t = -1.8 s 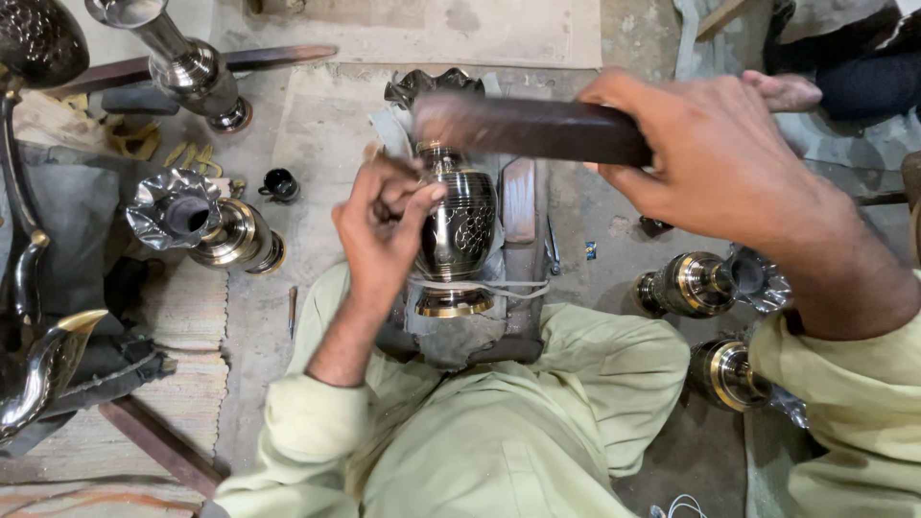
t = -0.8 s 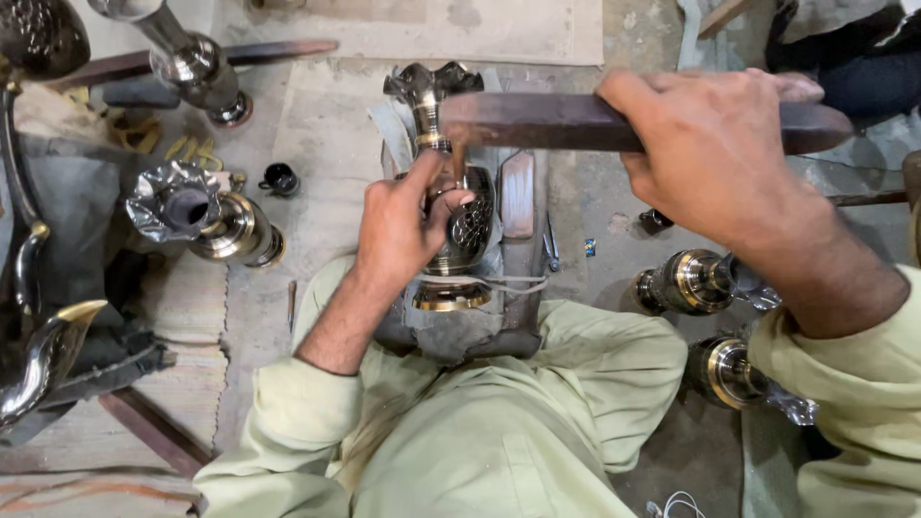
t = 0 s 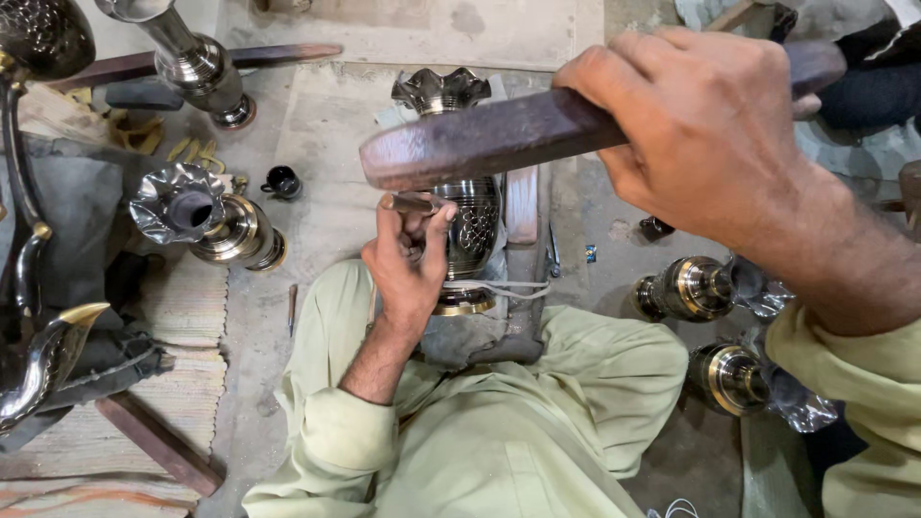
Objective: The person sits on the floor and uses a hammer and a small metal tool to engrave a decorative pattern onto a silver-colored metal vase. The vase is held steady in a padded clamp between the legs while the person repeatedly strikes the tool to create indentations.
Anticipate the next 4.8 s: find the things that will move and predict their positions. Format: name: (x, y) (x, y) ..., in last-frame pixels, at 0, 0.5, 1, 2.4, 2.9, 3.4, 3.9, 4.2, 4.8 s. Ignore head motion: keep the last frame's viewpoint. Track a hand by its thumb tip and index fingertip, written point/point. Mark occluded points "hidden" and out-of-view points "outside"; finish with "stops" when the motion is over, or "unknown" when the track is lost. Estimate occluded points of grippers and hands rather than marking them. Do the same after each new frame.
dark wooden mallet bar: (604, 115) (623, 103) (631, 139) (645, 137) (569, 108) (595, 120) (625, 127) (624, 167) (672, 190)
small wooden-handled engraving chisel: (422, 206) (428, 202) (401, 180) (453, 193) (425, 209) (425, 225) (451, 212) (468, 204) (502, 188)
left hand: (443, 211)/(422, 204) (451, 208)/(432, 206) (436, 192)/(419, 178) (468, 215)/(448, 192) (450, 212)/(424, 215) (448, 224)/(424, 221) (450, 233)/(432, 217) (434, 225)/(413, 209) (492, 215)/(497, 182)
right hand: (604, 129)/(577, 81) (576, 127)/(540, 98) (619, 164)/(601, 115) (626, 164)/(605, 116) (551, 143)/(518, 96) (524, 140)/(513, 120) (529, 163)/(511, 144) (596, 177)/(559, 158) (636, 205)/(665, 189)

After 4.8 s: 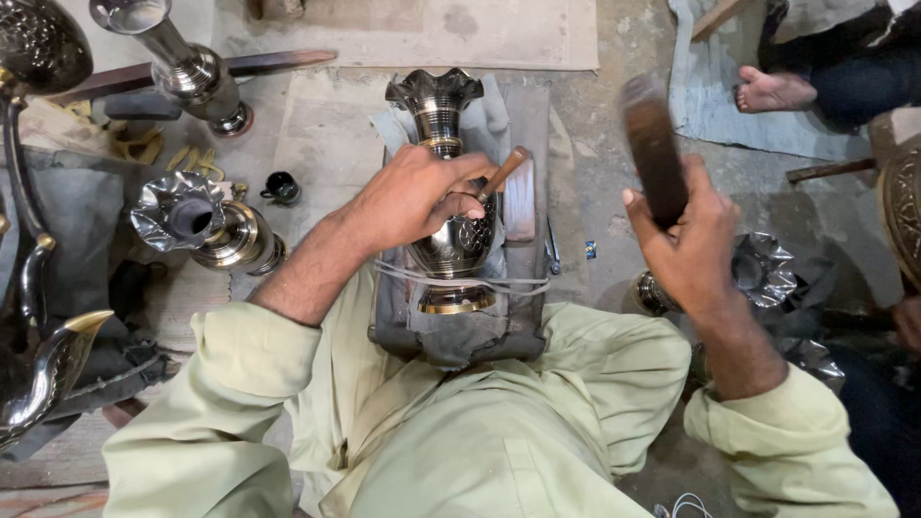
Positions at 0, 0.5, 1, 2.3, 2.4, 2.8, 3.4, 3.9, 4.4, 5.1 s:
dark wooden mallet bar: (663, 180) (630, 158) (610, 118) (650, 234) (651, 246) (641, 274) (653, 229) (608, 138) (623, 136) (625, 179)
small wooden-handled engraving chisel: (494, 183) (463, 168) (444, 185) (527, 205) (531, 207) (529, 219) (507, 203) (466, 186) (443, 196) (476, 189)
left hand: (484, 211)/(488, 177) (465, 203)/(464, 171) (458, 206)/(437, 179) (490, 220)/(522, 199) (498, 224)/(529, 201) (499, 234)/(529, 215) (492, 223)/(500, 196) (467, 211)/(453, 187) (457, 216)/(436, 198) (480, 219)/(471, 178)
right hand: (628, 196)/(656, 179) (629, 179)/(621, 138) (599, 139)/(571, 94) (640, 246)/(653, 211) (634, 257)/(649, 225) (621, 276)/(641, 249) (646, 245)/(650, 202) (607, 164)/(591, 110) (598, 158)/(566, 108) (608, 193)/(619, 146)

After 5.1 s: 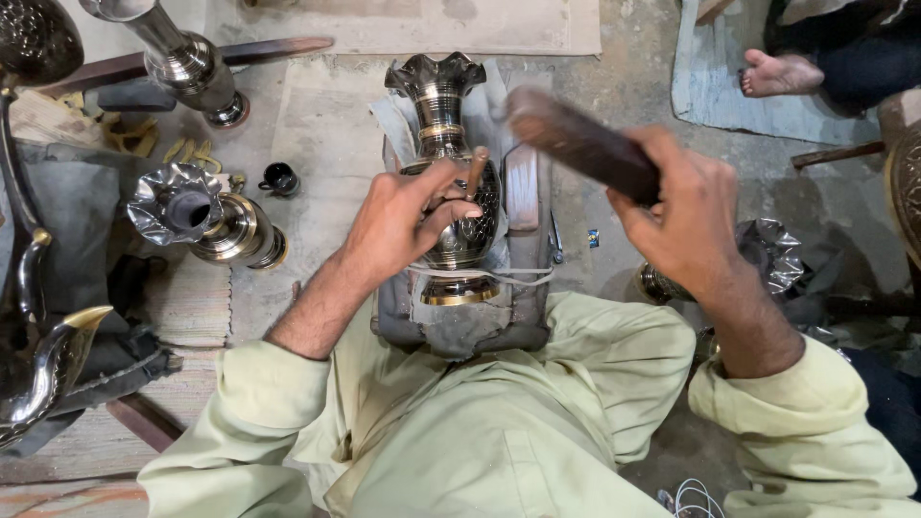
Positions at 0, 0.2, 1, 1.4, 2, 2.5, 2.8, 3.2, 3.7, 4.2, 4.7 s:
dark wooden mallet bar: (626, 170) (644, 170) (655, 270) (652, 289) (615, 256) (635, 154) (614, 135) (611, 132) (603, 157) (643, 181) (647, 227)
small wooden-handled engraving chisel: (473, 181) (483, 182) (519, 222) (517, 233) (466, 193) (454, 187) (432, 193) (425, 204) (451, 189) (484, 196) (506, 214)
left hand: (478, 212)/(468, 170) (484, 212)/(477, 176) (493, 233)/(517, 213) (488, 239)/(510, 223) (469, 221)/(469, 175) (455, 211)/(445, 183) (449, 211)/(428, 197) (446, 214)/(419, 215) (458, 210)/(441, 194) (487, 218)/(483, 190) (475, 231)/(502, 208)
right hand: (608, 184)/(620, 136) (642, 189)/(650, 147) (623, 274)/(652, 258) (616, 286)/(649, 259) (594, 269)/(610, 240) (621, 176)/(598, 118) (595, 153)/(549, 109) (586, 153)/(534, 108) (597, 188)/(583, 130) (648, 202)/(637, 151) (644, 249)/(648, 201)

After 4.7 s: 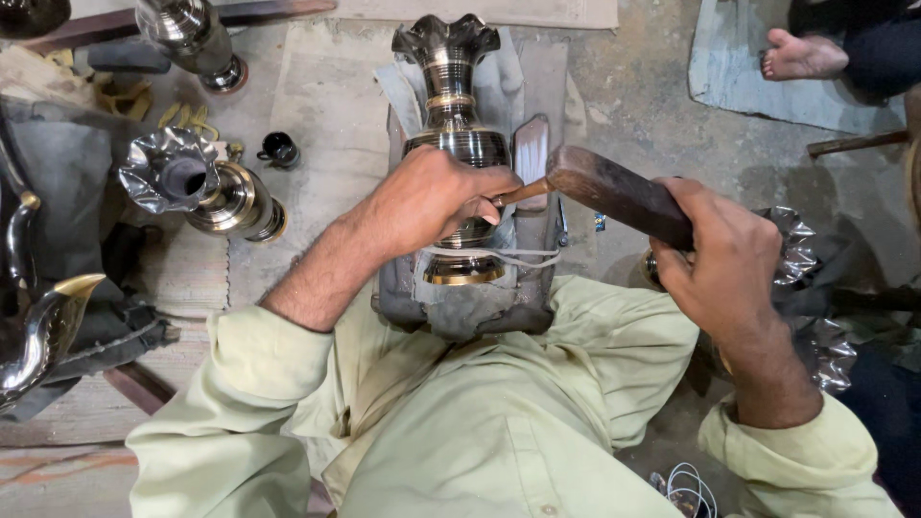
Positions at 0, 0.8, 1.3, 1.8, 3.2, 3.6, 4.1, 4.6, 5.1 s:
dark wooden mallet bar: (662, 213) (685, 184) (654, 114) (631, 117) (666, 180) (665, 211) (658, 248) (670, 264) (583, 298)
small wooden-handled engraving chisel: (515, 196) (482, 165) (467, 167) (443, 194) (503, 180) (519, 188) (529, 198) (530, 211) (413, 193)
left hand: (482, 212)/(511, 189) (476, 199)/(485, 153) (454, 193)/(456, 158) (455, 201)/(442, 187) (503, 205)/(500, 176) (478, 208)/(511, 188) (503, 215)/(523, 193) (496, 221)/(528, 198) (443, 221)/(428, 193)
right hand: (656, 236)/(665, 186) (646, 190)/(679, 153) (640, 140)/(623, 78) (607, 144)/(556, 98) (659, 193)/(655, 145) (659, 232)/(668, 188) (651, 264)/(662, 226) (643, 260)/(663, 235) (555, 316)/(558, 292)

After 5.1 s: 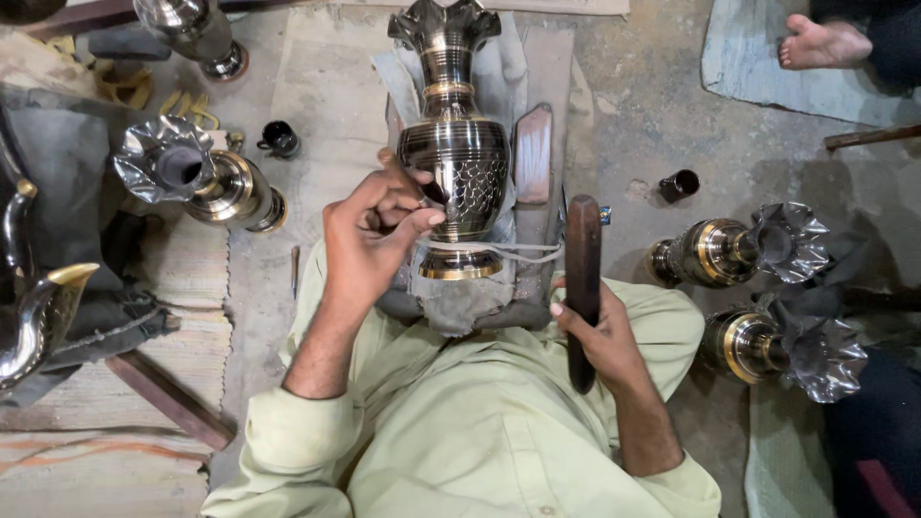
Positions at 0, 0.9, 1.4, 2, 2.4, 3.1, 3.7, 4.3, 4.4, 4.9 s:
dark wooden mallet bar: (583, 292) (637, 126) (576, 117) (594, 145) (639, 146) (671, 186) (645, 227) (653, 166) (643, 162) (635, 166)
small wooden-handled engraving chisel: (407, 181) (425, 192) (424, 193) (435, 184) (471, 181) (508, 188) (512, 174) hidden hidden hidden
left hand: (437, 210)/(423, 181) (429, 199)/(419, 182) (436, 202)/(416, 191) (450, 194)/(433, 177) (446, 201)/(468, 165) (469, 200)/(501, 179) (486, 199)/(506, 168) (447, 216)/(453, 198) (454, 216)/(446, 201) (474, 206)/(468, 192)
right hand: (554, 309)/(557, 286) (602, 132)/(537, 92) (579, 129)/(529, 85) (599, 161)/(577, 111) (640, 166)/(630, 114) (652, 198)/(668, 163) (640, 245)/(646, 206) (641, 170)/(609, 136) (628, 148)/(600, 120) (636, 154)/(630, 125)

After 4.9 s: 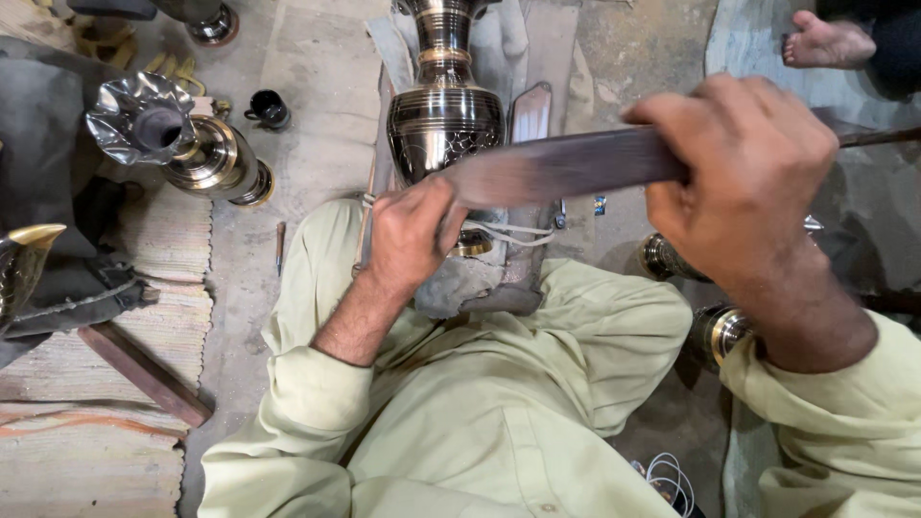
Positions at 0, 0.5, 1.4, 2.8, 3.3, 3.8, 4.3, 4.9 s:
dark wooden mallet bar: (648, 155) (682, 175) (642, 241) (652, 278) (534, 278) (525, 242) (514, 234) (595, 260)
small wooden-handled engraving chisel: hidden (522, 176) (543, 191) (544, 218) (376, 194) (440, 225) (453, 223) (450, 86)
left hand: (474, 192)/(468, 177) (490, 193)/(510, 165) (515, 203)/(540, 181) (510, 230)/(546, 208) (405, 206)/(391, 180) (464, 250)/(456, 226) (472, 250)/(470, 227) (457, 132)/(461, 92)
right hand: (649, 144)/(646, 111) (668, 187)/(679, 148) (613, 249)/(643, 229) (605, 279)/(636, 256) (500, 295)/(525, 272) (504, 266)/(519, 250) (502, 263)/(520, 255) (582, 268)/(575, 240)

